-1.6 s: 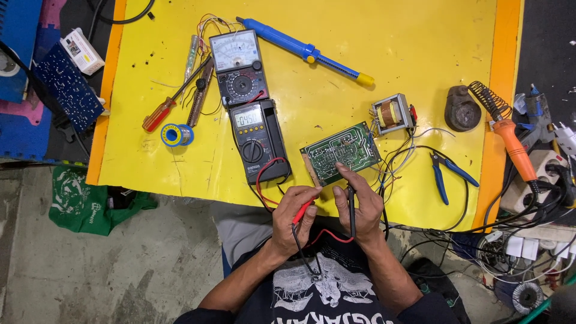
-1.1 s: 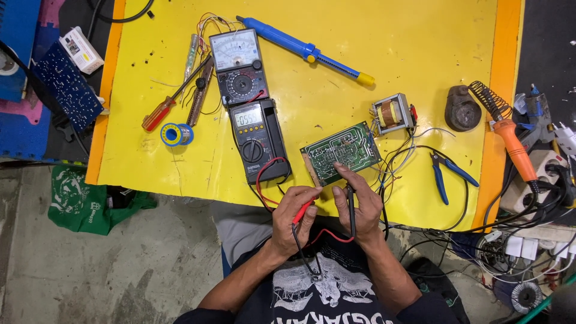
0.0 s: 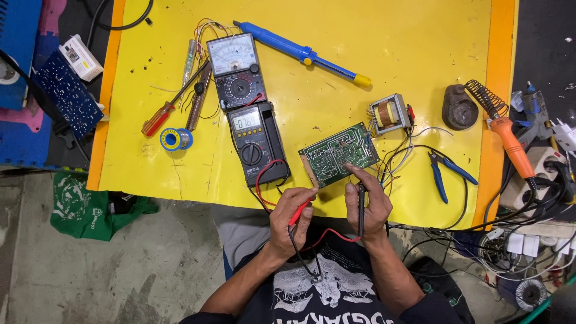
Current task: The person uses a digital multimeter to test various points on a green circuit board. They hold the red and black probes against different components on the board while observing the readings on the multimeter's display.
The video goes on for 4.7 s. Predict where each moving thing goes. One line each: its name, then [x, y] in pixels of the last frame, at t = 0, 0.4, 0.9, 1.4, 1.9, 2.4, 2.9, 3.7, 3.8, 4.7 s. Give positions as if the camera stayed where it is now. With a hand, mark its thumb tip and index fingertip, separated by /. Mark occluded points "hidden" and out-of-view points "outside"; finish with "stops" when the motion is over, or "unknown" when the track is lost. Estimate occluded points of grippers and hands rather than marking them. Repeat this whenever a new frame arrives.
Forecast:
black multimeter probe: [361, 210] [362, 218] [360, 210] [356, 209] [354, 209] [366, 213] [358, 212] [349, 211] [349, 211] [332, 209]
right hand: [347, 184]/[351, 168] [351, 192]/[350, 182] [346, 184]/[348, 169] [343, 183]/[344, 166] [340, 184]/[341, 168] [353, 187]/[357, 172] [342, 186]/[345, 169] [330, 187]/[332, 170] [331, 187]/[332, 170] [314, 187]/[315, 169]

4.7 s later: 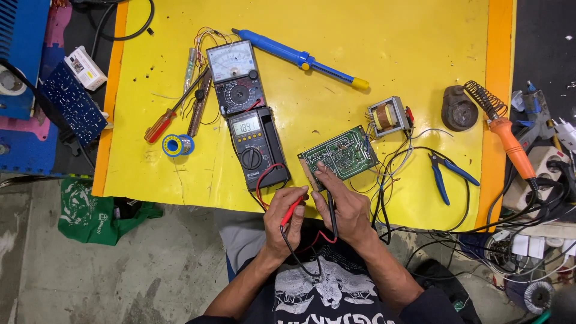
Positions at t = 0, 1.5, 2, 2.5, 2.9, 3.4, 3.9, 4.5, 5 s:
black multimeter probe: [332, 212] [339, 216] [339, 216] [339, 216] [349, 217] [344, 216] stops
right hand: [314, 191]/[315, 173] [321, 194]/[323, 176] [322, 193]/[324, 176] [321, 194]/[325, 177] [334, 193]/[337, 176] [328, 193]/[330, 177] stops

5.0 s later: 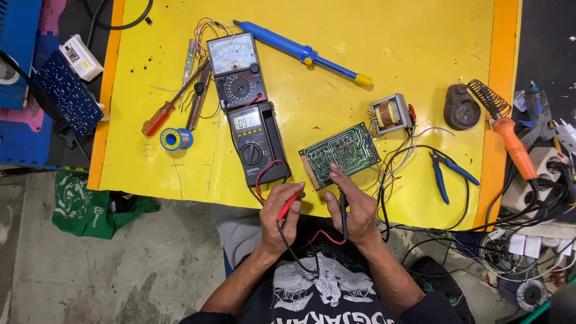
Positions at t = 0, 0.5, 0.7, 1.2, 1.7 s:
red multimeter probe: [286, 209] [288, 211] [289, 210] [288, 210] [297, 225]
black multimeter probe: [343, 214] [348, 219] [342, 224] [341, 223] [341, 232]
left hand: [296, 201]/[302, 184] [298, 203]/[305, 186] [299, 202]/[305, 185] [298, 203]/[304, 186] [309, 221]/[314, 198]
right hand: [326, 191]/[329, 174] [332, 195]/[334, 177] [324, 199]/[325, 181] [322, 198]/[323, 181] [321, 215]/[326, 191]

